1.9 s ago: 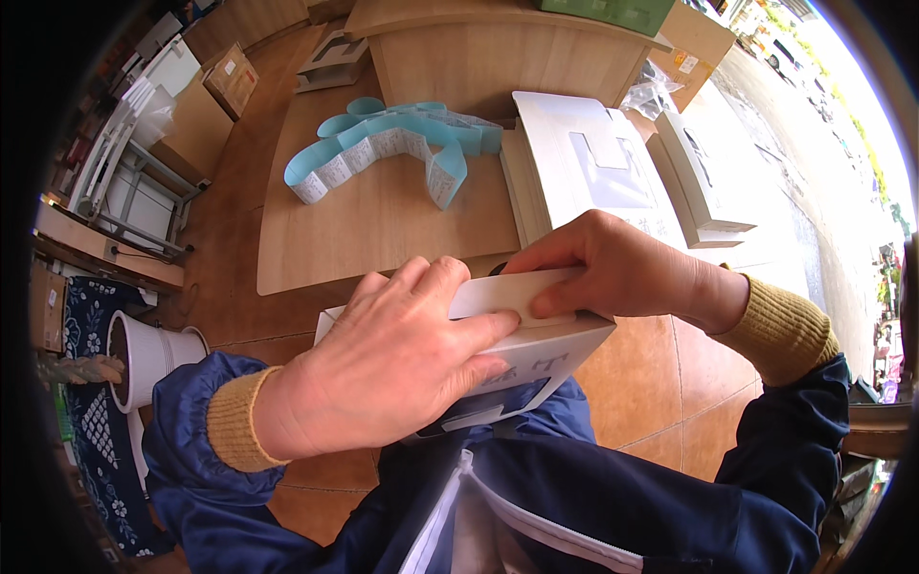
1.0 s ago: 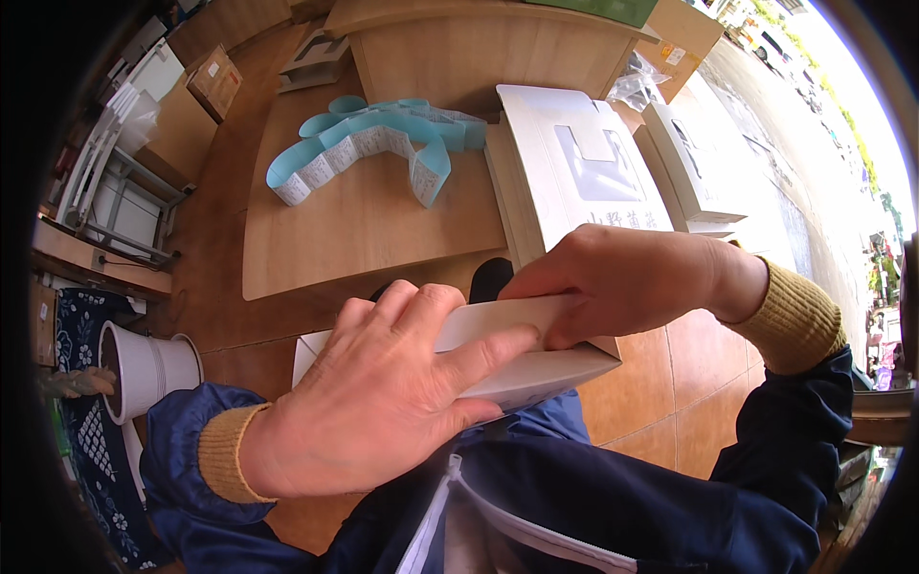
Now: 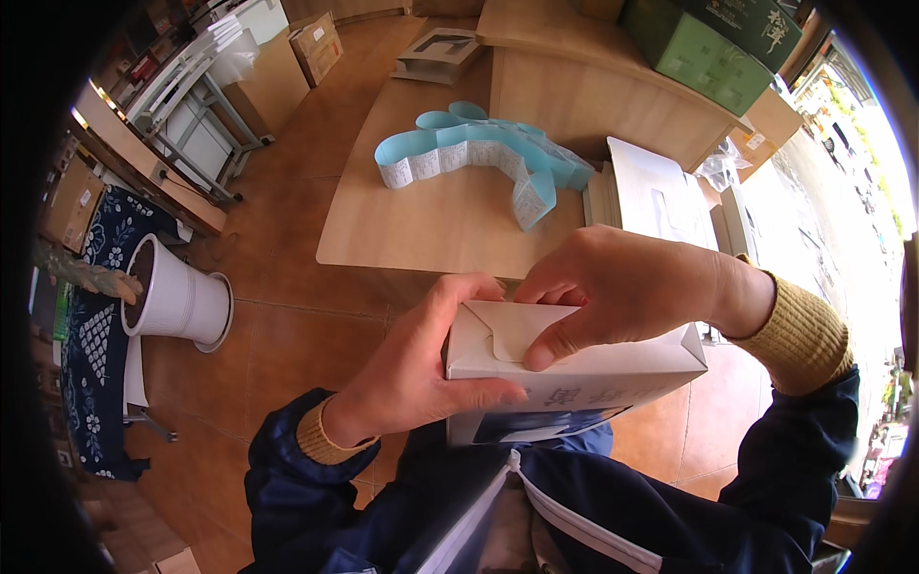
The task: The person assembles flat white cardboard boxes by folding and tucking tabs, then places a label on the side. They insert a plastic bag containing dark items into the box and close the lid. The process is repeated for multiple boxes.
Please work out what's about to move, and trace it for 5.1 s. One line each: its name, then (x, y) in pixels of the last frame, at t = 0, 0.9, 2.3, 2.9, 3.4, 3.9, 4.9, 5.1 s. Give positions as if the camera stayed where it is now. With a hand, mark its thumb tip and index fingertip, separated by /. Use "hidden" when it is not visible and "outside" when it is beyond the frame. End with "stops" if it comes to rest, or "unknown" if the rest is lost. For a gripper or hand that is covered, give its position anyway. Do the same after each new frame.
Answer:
white windowed cardboard box: (567, 385) (572, 395) (551, 400) (519, 312) (508, 172) (456, 210) (483, 290) (482, 304)
left hand: (519, 404)/(496, 286) (516, 430)/(509, 319) (501, 433)/(493, 303) (462, 243)/(458, 217) (434, 240)/(420, 215) (385, 250)/(385, 224) (439, 311)/(428, 298) (435, 320)/(431, 305)
right hand: (545, 368)/(538, 325) (528, 373)/(525, 346) (579, 349)/(549, 314) (651, 215)/(619, 158) (650, 190)/(630, 176) (581, 315)/(564, 268) (487, 409)/(472, 400) (554, 237)/(557, 214)

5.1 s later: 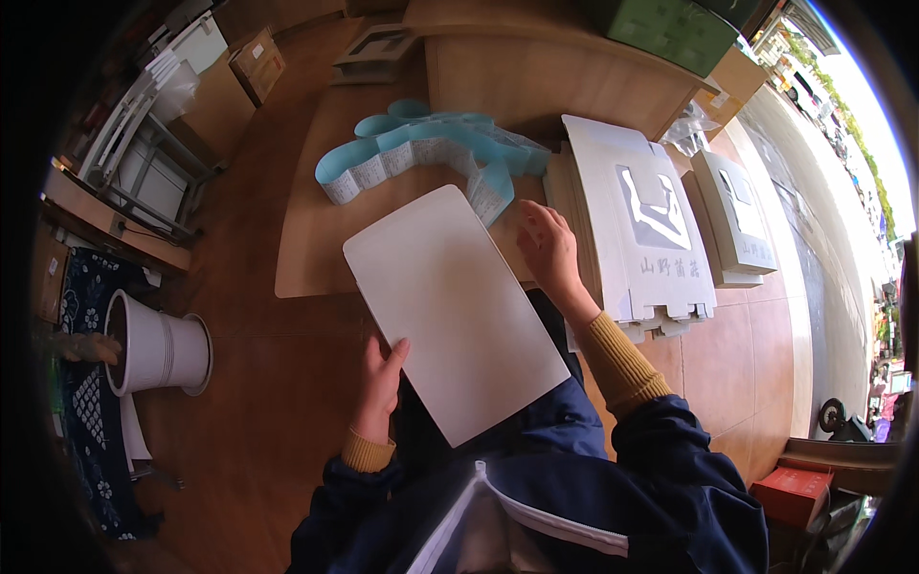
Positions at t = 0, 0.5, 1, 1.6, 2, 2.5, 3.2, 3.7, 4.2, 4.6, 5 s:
blue-backed strip of labels: (431, 146) (426, 145) (409, 136) (411, 142) (413, 150) stops
white printed label: hidden hidden (463, 140) (426, 155) (475, 107) (451, 238) (450, 312) stops
left hand: (404, 340)/(398, 323) (424, 234)/(412, 171) (464, 164)/(463, 157) (427, 171)/(434, 157) (404, 163)/(400, 149) (423, 227)/(449, 241) (439, 323)/(441, 317) (436, 317)/(414, 295) (436, 317)/(405, 287) stops
right hand: (516, 234)/(516, 209) (513, 165)/(507, 166) (472, 162)/(466, 131) (448, 168)/(442, 155) (492, 107)/(493, 103) (482, 250)/(465, 237) (480, 303)/(481, 296) (471, 301)/(480, 300) stops

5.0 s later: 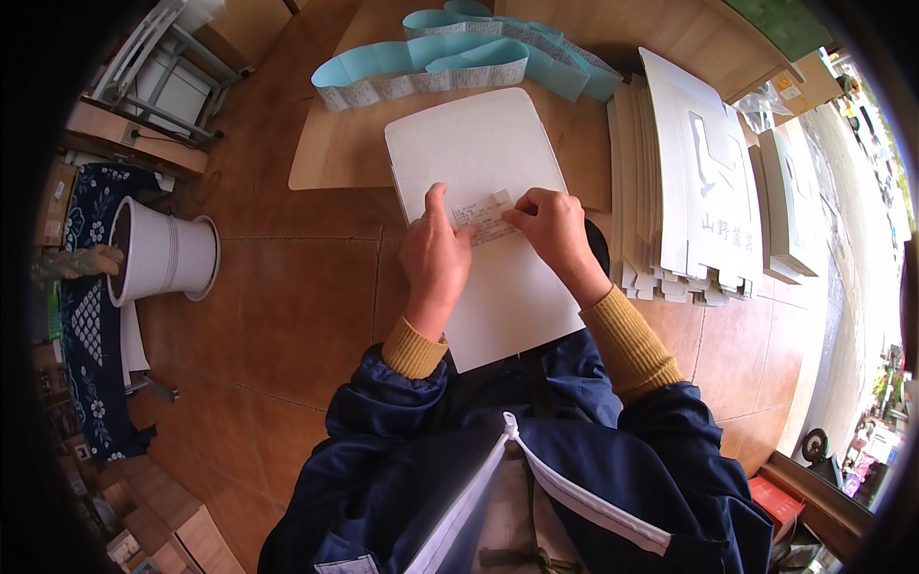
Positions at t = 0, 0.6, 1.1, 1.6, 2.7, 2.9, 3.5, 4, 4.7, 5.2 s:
white windowed cardboard box: (488, 250) (483, 227) (477, 220) (458, 216) (320, 77) (335, 109) (349, 138) (352, 118) stops
white windowed cardboard box: (704, 169) (704, 169) (704, 169) (704, 169) (704, 169) (704, 169) (704, 169) (704, 169) (683, 179) (695, 178)
blue-backed strip of labels: (459, 60) (459, 60) (459, 60) (459, 60) (494, 60) (534, 69) (519, 67) (522, 70) (522, 53) (522, 53)
white printed label: (484, 218) (487, 224) (475, 224) (462, 223) hidden hidden hidden hidden hidden hidden
left hand: (468, 229)/(438, 191) (461, 233)/(408, 197) (432, 241)/(396, 211) (406, 239)/(394, 213) (324, 80)/(316, 41) (364, 105)/(364, 68) (382, 178)/(390, 144) (514, 156)/(467, 93) (599, 110)/(585, 73) (668, 193)/(659, 172)
right hand: (509, 217)/(525, 213) (547, 170)/(527, 159) (501, 195)/(482, 180) (514, 226)/(544, 190) (608, 102)/(598, 97) (673, 100)/(665, 90) (593, 53)/(579, 39) (572, 79)/(561, 72) (735, 216)/(750, 221) (733, 216)/(745, 214)

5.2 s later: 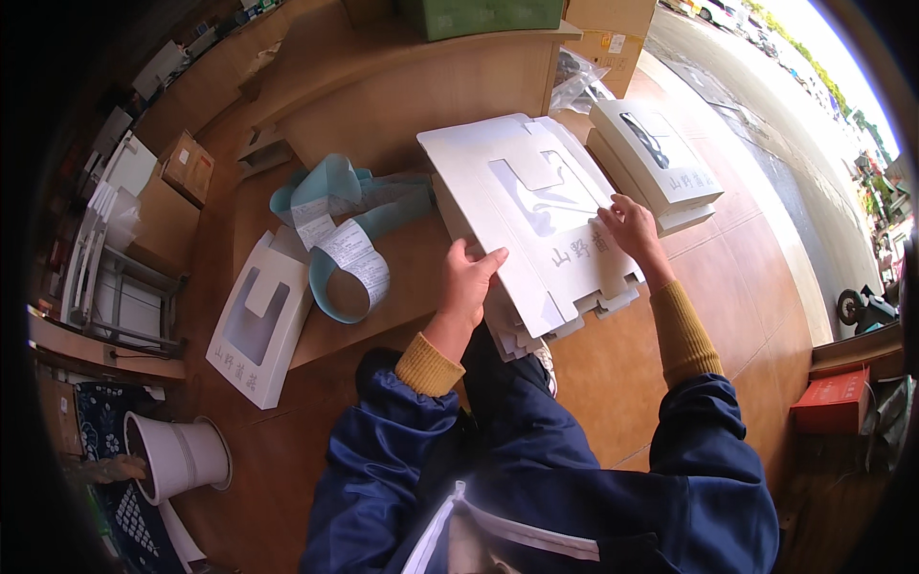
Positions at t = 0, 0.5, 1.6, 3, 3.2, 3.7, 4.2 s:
white windowed cardboard box: (534, 212) (595, 184) (402, 331) (334, 438) (347, 371) (355, 392) (352, 407)
left hand: (503, 252)/(491, 236) (608, 343)/(580, 270) (490, 429)/(435, 375) (246, 357)/(221, 315) (188, 342)/(143, 331) (297, 328)/(195, 301) (261, 409)/(260, 358)
right hand: (595, 214)/(611, 200) (677, 249)/(660, 206) (442, 425)/(460, 276) (408, 344)/(395, 316) (455, 302)/(438, 302) (469, 360)/(466, 349) (407, 267)/(434, 191)

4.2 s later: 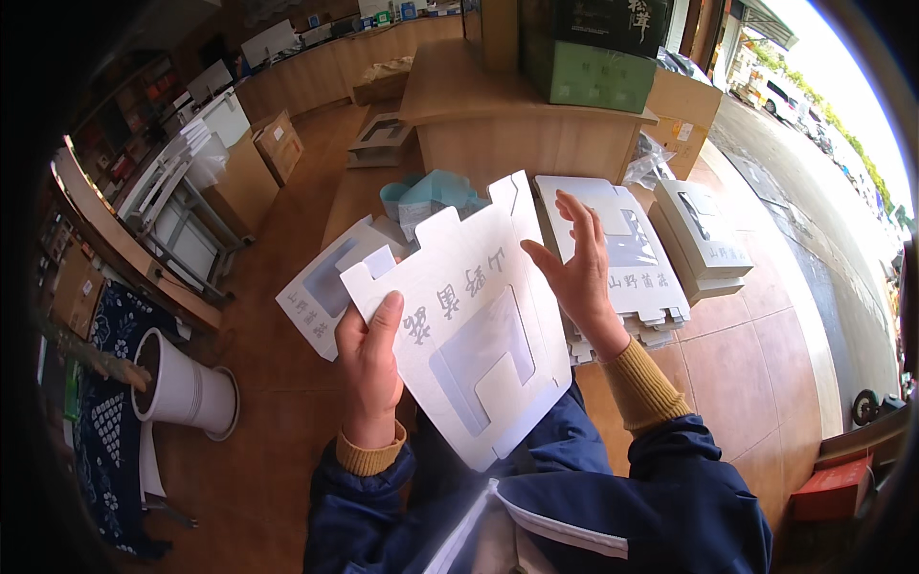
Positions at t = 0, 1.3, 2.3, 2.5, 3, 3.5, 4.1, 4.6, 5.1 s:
white windowed cardboard box: (467, 323) (470, 310) (473, 304) (471, 277) (393, 243) (404, 260) (459, 297) (463, 297) (470, 304)
left hand: (392, 300)/(398, 269) (376, 235)/(392, 241) (381, 219)/(388, 209) (367, 207)/(357, 197) (312, 315)/(329, 269) (285, 295)/(308, 267) (387, 277)/(390, 257) (394, 254)/(327, 228) (436, 260)/(384, 222)
right hand: (523, 248)/(554, 202) (567, 229)/(589, 196) (538, 213)/(545, 188) (541, 240)/(533, 235) (373, 353)/(342, 313) (398, 348)/(373, 313) (552, 191)/(563, 219) (553, 208)/(556, 205) (556, 224)/(557, 182)

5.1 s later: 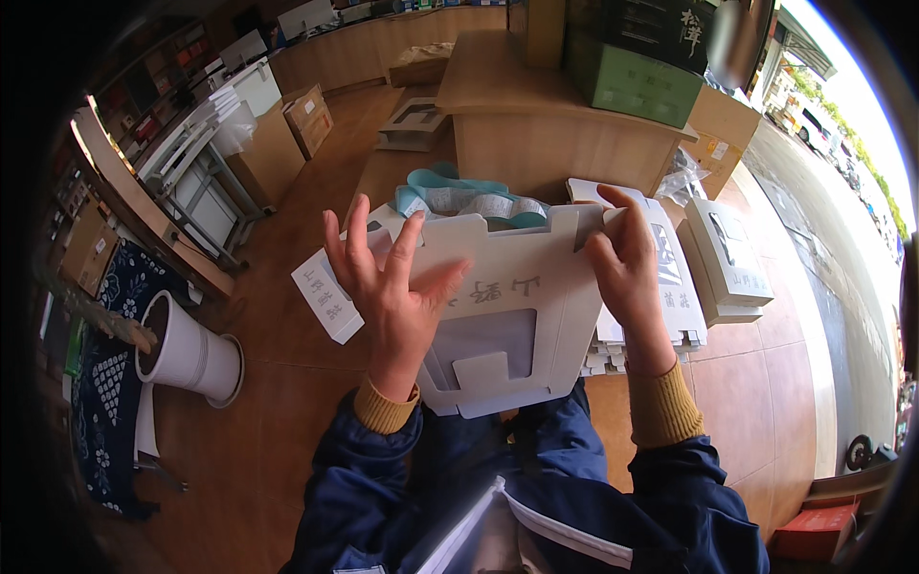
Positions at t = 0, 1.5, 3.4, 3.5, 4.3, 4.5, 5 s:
white windowed cardboard box: (495, 309) (504, 335) (533, 329) (534, 330) (515, 320) (513, 323) (498, 329)
left hand: (466, 259)/(416, 214) (457, 319)/(428, 285) (384, 263)/(442, 233) (385, 267)/(442, 235) (401, 259)/(400, 234) (380, 255)/(395, 230) (422, 347)/(433, 316)
right hand: (592, 236)/(597, 192) (590, 256)/(610, 222) (614, 319)/(644, 218) (617, 319)/(645, 218) (564, 336)/(617, 266) (573, 353)/(602, 282) (571, 370)/(570, 323)

